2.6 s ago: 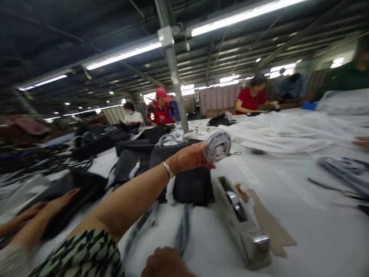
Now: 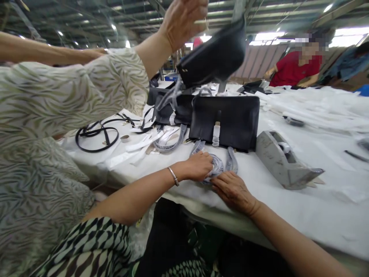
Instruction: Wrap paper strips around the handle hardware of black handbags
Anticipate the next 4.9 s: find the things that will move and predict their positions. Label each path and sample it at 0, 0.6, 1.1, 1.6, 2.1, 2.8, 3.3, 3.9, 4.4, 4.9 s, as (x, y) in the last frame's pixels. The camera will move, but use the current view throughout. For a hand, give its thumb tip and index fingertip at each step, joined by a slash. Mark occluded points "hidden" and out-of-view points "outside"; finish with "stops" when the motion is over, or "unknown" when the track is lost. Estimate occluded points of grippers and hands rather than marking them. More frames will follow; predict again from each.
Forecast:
coiled plastic-wrapped strap: (214, 165) (209, 165) (211, 166) (212, 167) (218, 173) (224, 173) (225, 174) (223, 176) stops
left hand: (210, 174)/(206, 171) (214, 184)/(210, 178) unknown
right hand: (214, 185)/(211, 183) (216, 184)/(213, 175) unknown

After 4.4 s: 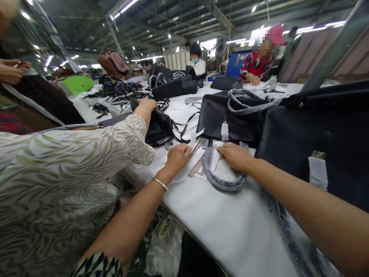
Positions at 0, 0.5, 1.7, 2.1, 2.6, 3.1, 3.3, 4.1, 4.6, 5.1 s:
coiled plastic-wrapped strap: (323, 262) (323, 262) (323, 262) (323, 262) (330, 256) (368, 256) (360, 250) (318, 237) (324, 247) (336, 252)
paper strip: hidden hidden (273, 193) hidden hidden outside outside outside outside outside
left hand: (190, 148)/(189, 155) (197, 146)/(194, 136) (259, 152)/(253, 159) unknown
right hand: (225, 153)/(218, 151) (221, 152)/(218, 153) (278, 209)/(278, 210) unknown

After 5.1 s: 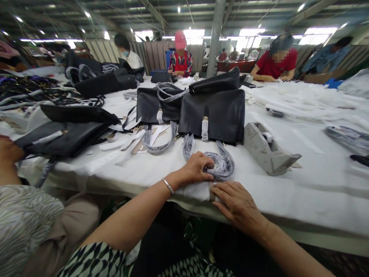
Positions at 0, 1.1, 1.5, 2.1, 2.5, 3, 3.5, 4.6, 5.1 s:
paper strip: (212, 190) (216, 183) (209, 175) stops
left hand: (212, 180)/(213, 168) (211, 176)/(214, 173) (204, 173)/(214, 169) (209, 176)/(214, 169) (211, 175)/(208, 172) (208, 176)/(210, 170) (209, 176)/(212, 168) (207, 170)/(211, 171) (205, 169)/(210, 171)
right hand: (216, 204)/(212, 191) (213, 183)/(208, 182) (212, 170)/(210, 171) (211, 169)/(210, 169) (212, 171)/(211, 170) (219, 162)/(221, 161) outside (210, 181)/(211, 175) (210, 179)/(211, 174)

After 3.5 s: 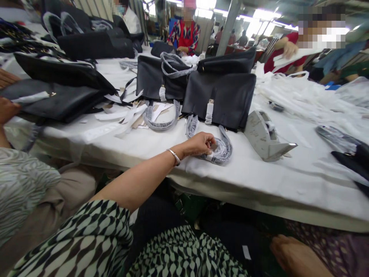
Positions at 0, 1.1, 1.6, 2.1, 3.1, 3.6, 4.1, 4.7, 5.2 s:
left hand: (211, 154)/(215, 147) (209, 149)/(213, 150) (207, 148)/(212, 150) (206, 150)/(211, 152) (210, 157)/(210, 155) (208, 156)/(213, 151) (209, 154)/(215, 151) (208, 155)/(212, 151) (208, 155)/(211, 151)
right hand: (268, 244)/(277, 257) (211, 159)/(212, 154) (211, 157)/(211, 153) (211, 156)/(214, 153) (213, 158)/(213, 153) (232, 253)/(226, 237) (332, 217)/(316, 209) (295, 130)/(292, 139) (282, 136)/(287, 139)

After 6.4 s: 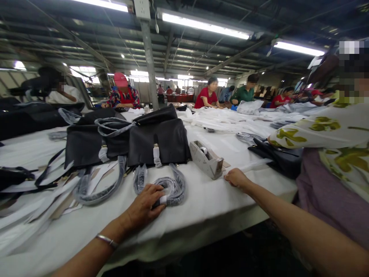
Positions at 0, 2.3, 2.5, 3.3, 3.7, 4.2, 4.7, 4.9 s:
coiled plastic-wrapped strap: (167, 190) (167, 184) (167, 182) (166, 177) (165, 178) (165, 175) (165, 175) (162, 179)
paper strip: (163, 199) (166, 190) (165, 190) (160, 186) (157, 189) (156, 187) (157, 186) (153, 191)
piece of clear tape: (224, 177) (166, 199) hidden hidden hidden hidden hidden hidden
left hand: (161, 206)/(166, 199) (164, 197)/(163, 195) (166, 195)/(163, 193) (160, 191)/(161, 192) (161, 189)/(160, 193) (159, 188)/(155, 192) (158, 187)/(158, 190) (159, 190)/(161, 192)
right hand: (223, 175)/(229, 177) (157, 196)/(166, 198) unknown

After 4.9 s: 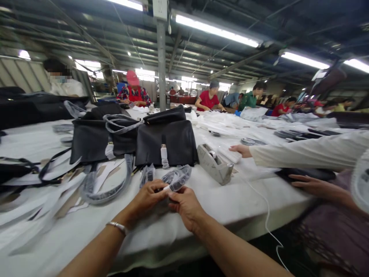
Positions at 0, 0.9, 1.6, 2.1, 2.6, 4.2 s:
coiled plastic-wrapped strap: (176, 178) (179, 184) (180, 193) (180, 197) (181, 193) (177, 189)
paper strip: (167, 189) (171, 194) (174, 201) (176, 207) (176, 204) (173, 204)
left hand: (173, 189)/(173, 192) (175, 197)/(175, 183) (181, 211)/(175, 203) (185, 218)/(177, 205) (184, 212)/(178, 202) (182, 211)/(175, 199)
right hand: (170, 191)/(171, 186) (176, 192)/(176, 194) (199, 175)/(200, 168) (187, 144)/(196, 136) unknown

